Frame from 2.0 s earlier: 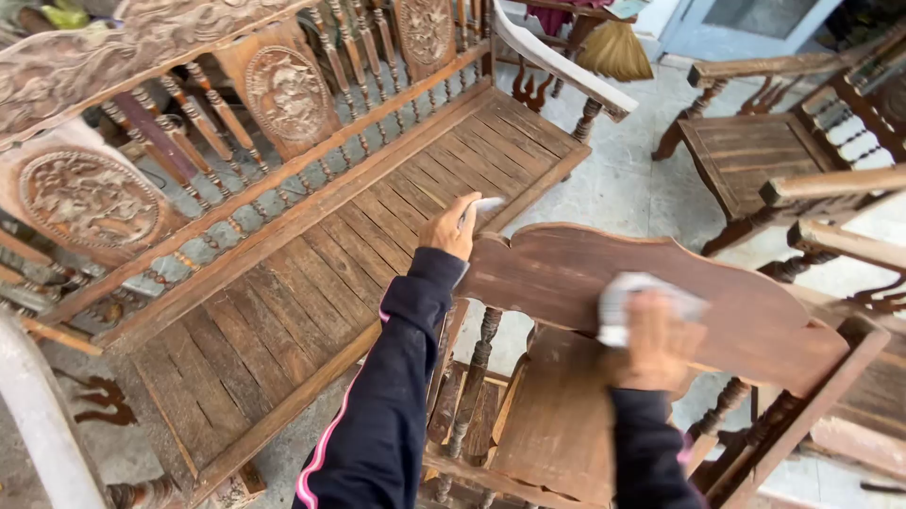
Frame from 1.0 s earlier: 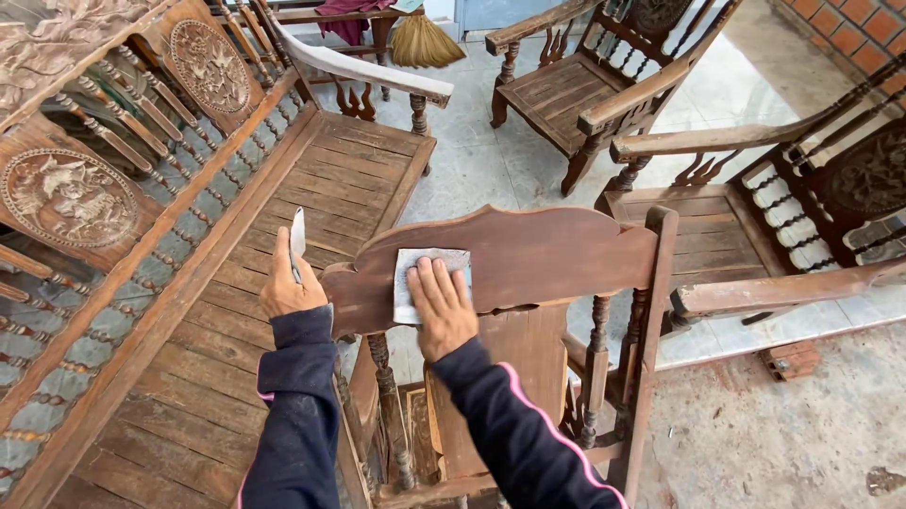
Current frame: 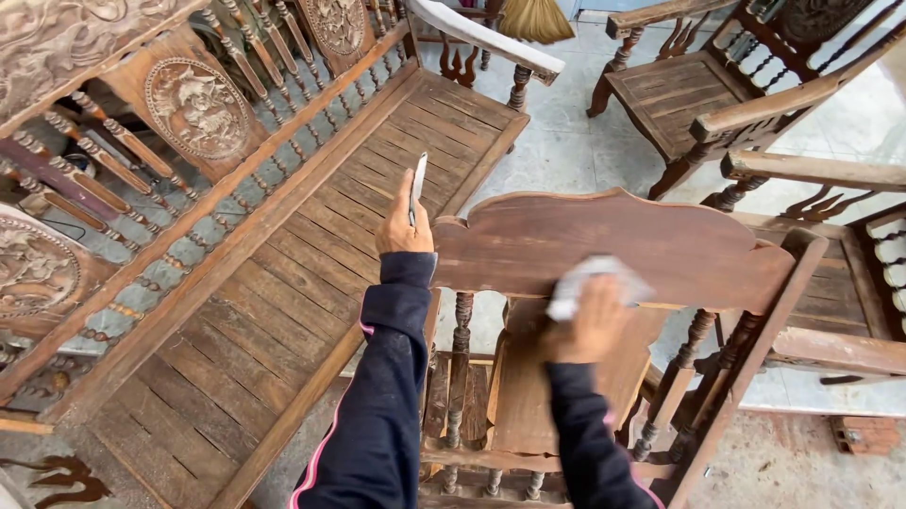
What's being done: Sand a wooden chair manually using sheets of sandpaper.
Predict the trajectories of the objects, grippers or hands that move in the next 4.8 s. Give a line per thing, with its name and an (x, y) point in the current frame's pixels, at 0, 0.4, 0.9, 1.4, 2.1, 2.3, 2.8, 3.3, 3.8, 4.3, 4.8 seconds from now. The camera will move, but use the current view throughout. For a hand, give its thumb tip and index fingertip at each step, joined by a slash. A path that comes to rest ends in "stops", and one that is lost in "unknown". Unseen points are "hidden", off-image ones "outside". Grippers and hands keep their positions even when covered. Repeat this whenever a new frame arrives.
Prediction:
folded grey-blue sandpaper sheet: (597, 287) (699, 310) (693, 283) (497, 295) (469, 279) (421, 287) (402, 266) (421, 293) (418, 329) (431, 325) (423, 311)
folded whitish sandpaper sheet: (418, 184) (420, 187) (422, 185) (433, 193) (363, 294) (398, 365) (392, 362) stops
left hand: (417, 200)/(407, 170) (416, 202)/(407, 171) (416, 197)/(411, 168) (425, 200)/(430, 176) (362, 308)/(361, 287) (395, 357)/(394, 355) (387, 355)/(389, 354) stops
right hand: (571, 321)/(590, 277) (664, 325)/(676, 292) (664, 315)/(685, 273) (509, 303)/(487, 280) (463, 305)/(438, 272) (424, 313)/(392, 281) (392, 292)/(378, 263) (416, 309)/(395, 289) (427, 344)/(399, 320) (436, 336)/(404, 319) (423, 330)/(398, 309)

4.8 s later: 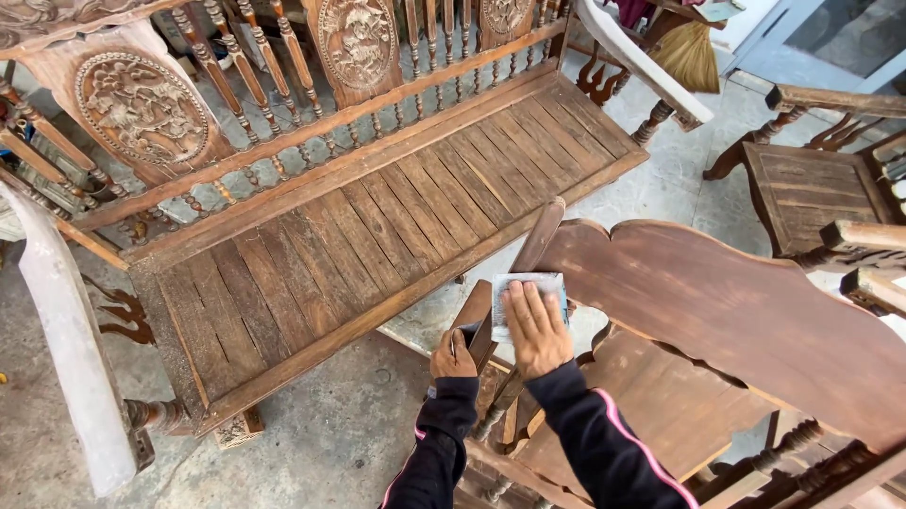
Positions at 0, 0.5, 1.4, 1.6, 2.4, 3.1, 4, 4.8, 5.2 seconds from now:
folded grey-blue sandpaper sheet: (528, 304) (502, 339) (627, 247) (618, 269) (607, 272) (825, 331) (702, 473) (699, 502) outside
folded whitish sandpaper sheet: (460, 339) (455, 344) (459, 341) (461, 340) (452, 344) (445, 310) (769, 320) (669, 389) (697, 368)
left hand: (458, 330)/(461, 333) (461, 330)/(464, 335) (458, 331)/(459, 333) (460, 333)/(457, 331) (457, 333)/(456, 334) (442, 322)/(434, 314) (778, 361)/(826, 333) (676, 429)/(703, 407) (709, 398)/(741, 378)
right hand: (519, 321)/(507, 293) (496, 354)/(483, 323) (620, 276)/(613, 221) (607, 294)/(597, 254) (603, 294)/(594, 256) (791, 350)/(827, 312) (690, 485)/(700, 454) outside/(691, 486) outside/(772, 500)

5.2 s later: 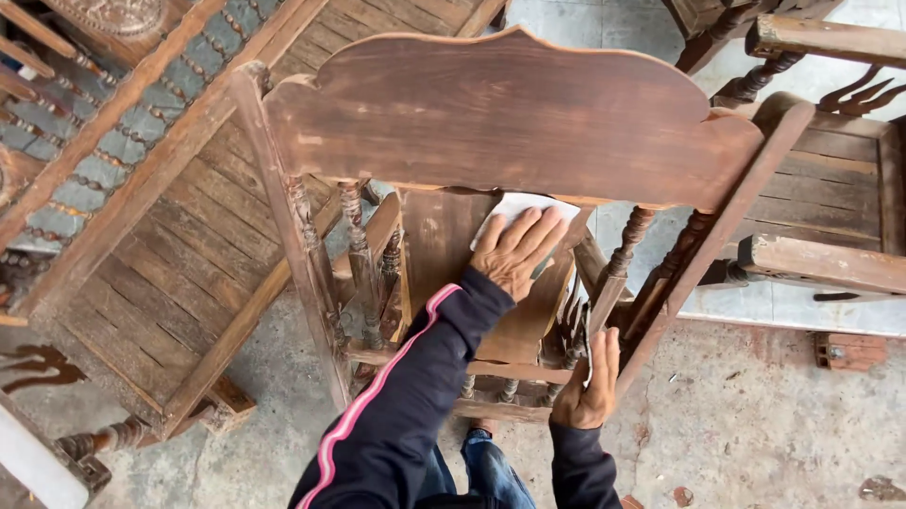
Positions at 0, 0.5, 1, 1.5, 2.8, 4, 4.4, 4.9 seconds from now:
folded grey-blue sandpaper sheet: (590, 361) (570, 227) (537, 252) (520, 332) (510, 299) (432, 225) (466, 283) (520, 337)
folded whitish sandpaper sheet: (525, 229) (436, 210) (468, 246) (460, 324) (441, 290) (422, 353) (421, 354) (435, 267)
left hand: (547, 255)/(563, 225) (470, 241)/(461, 203) (473, 273)/(496, 243) (462, 353)/(485, 328) (462, 314)/(460, 283) (450, 368)/(438, 341) (449, 369)/(437, 343) (466, 290)/(455, 260)
right hand: (586, 361)/(597, 334) (564, 251)/(552, 216) (532, 268)/(514, 241) (523, 343)/(503, 327) (516, 309)/(491, 294) (438, 248)/(405, 229) (479, 308)/(444, 292) (521, 354)/(509, 323)

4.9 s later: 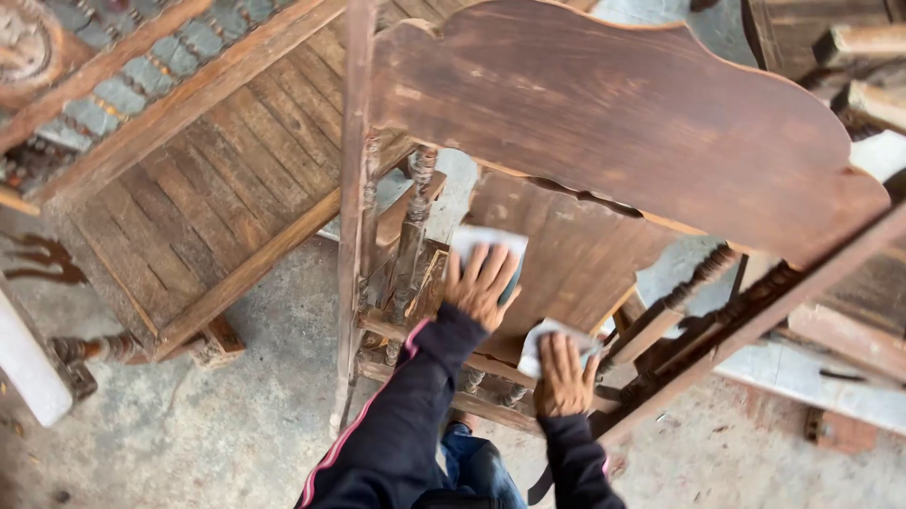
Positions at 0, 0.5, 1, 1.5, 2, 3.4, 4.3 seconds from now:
folded grey-blue sandpaper sheet: (558, 349) (594, 352) (525, 397) (515, 402) (598, 300) (533, 352) (617, 248)
folded whitish sandpaper sheet: (487, 262) (481, 321) (470, 364) (462, 362) (507, 269) (471, 338) (496, 212)
left hand: (513, 291)/(511, 258) (484, 351)/(492, 321) (497, 379)/(504, 349) (483, 361)/(484, 353) (501, 284)/(530, 268) (463, 353)/(485, 334) (482, 248)/(518, 213)
right hand: (554, 366)/(550, 333) (611, 361)/(611, 351) (558, 392)/(547, 390) (527, 404)/(524, 399) (593, 309)/(584, 279) (540, 371)/(518, 357) (589, 270)/(584, 238)

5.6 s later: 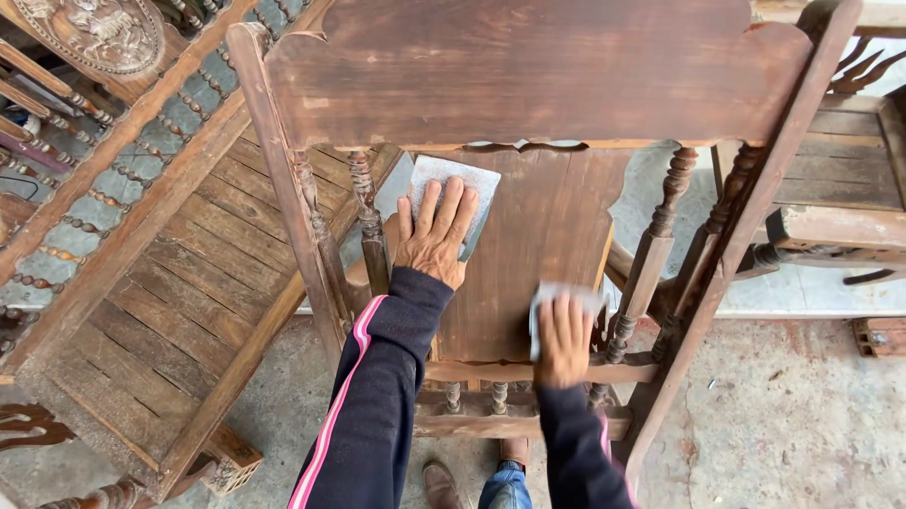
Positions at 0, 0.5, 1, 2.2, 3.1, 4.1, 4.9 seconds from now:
folded grey-blue sandpaper sheet: (565, 318) (584, 292) (595, 274) (516, 345) (559, 302) (596, 224) (590, 223)
folded whitish sandpaper sheet: (452, 202) (457, 206) (456, 206) (452, 209) (448, 186) (488, 344) (473, 249)
left hand: (463, 255)/(471, 194) (462, 255)/(474, 198) (466, 256)/(474, 200) (463, 252)/(467, 200) (444, 229)/(463, 184) (487, 362)/(495, 320) (497, 286)/(476, 241)
right hand: (549, 322)/(548, 292) (567, 311)/(570, 268) (580, 293)/(580, 249) (510, 352)/(499, 323) (550, 310)/(540, 286) (583, 251)/(568, 212) (584, 259)/(567, 211)

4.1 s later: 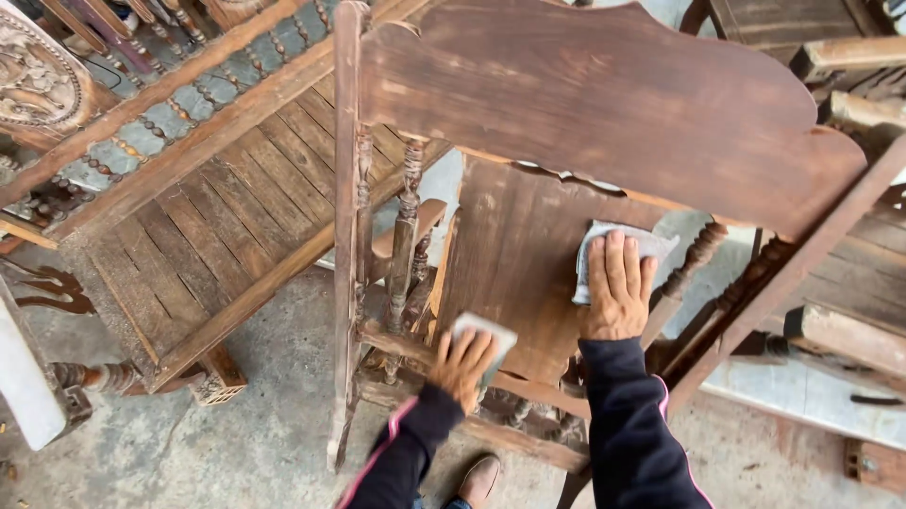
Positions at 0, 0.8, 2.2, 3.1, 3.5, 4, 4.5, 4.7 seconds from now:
folded whitish sandpaper sheet: (480, 348) (493, 253) (488, 201) (455, 350) (491, 322) (514, 241) (493, 202) (462, 276)
left hand: (474, 365)/(493, 326) (506, 294)/(498, 246) (497, 260)/(490, 202) (468, 374)/(470, 340) (481, 341)/(504, 313) (498, 284)/(518, 246) (485, 256)/(495, 201) (463, 301)/(477, 254)
right hand: (600, 284)/(597, 242) (599, 291)/(596, 241) (597, 297)/(600, 250) (596, 297)/(601, 246) (598, 304)/(603, 249) stops

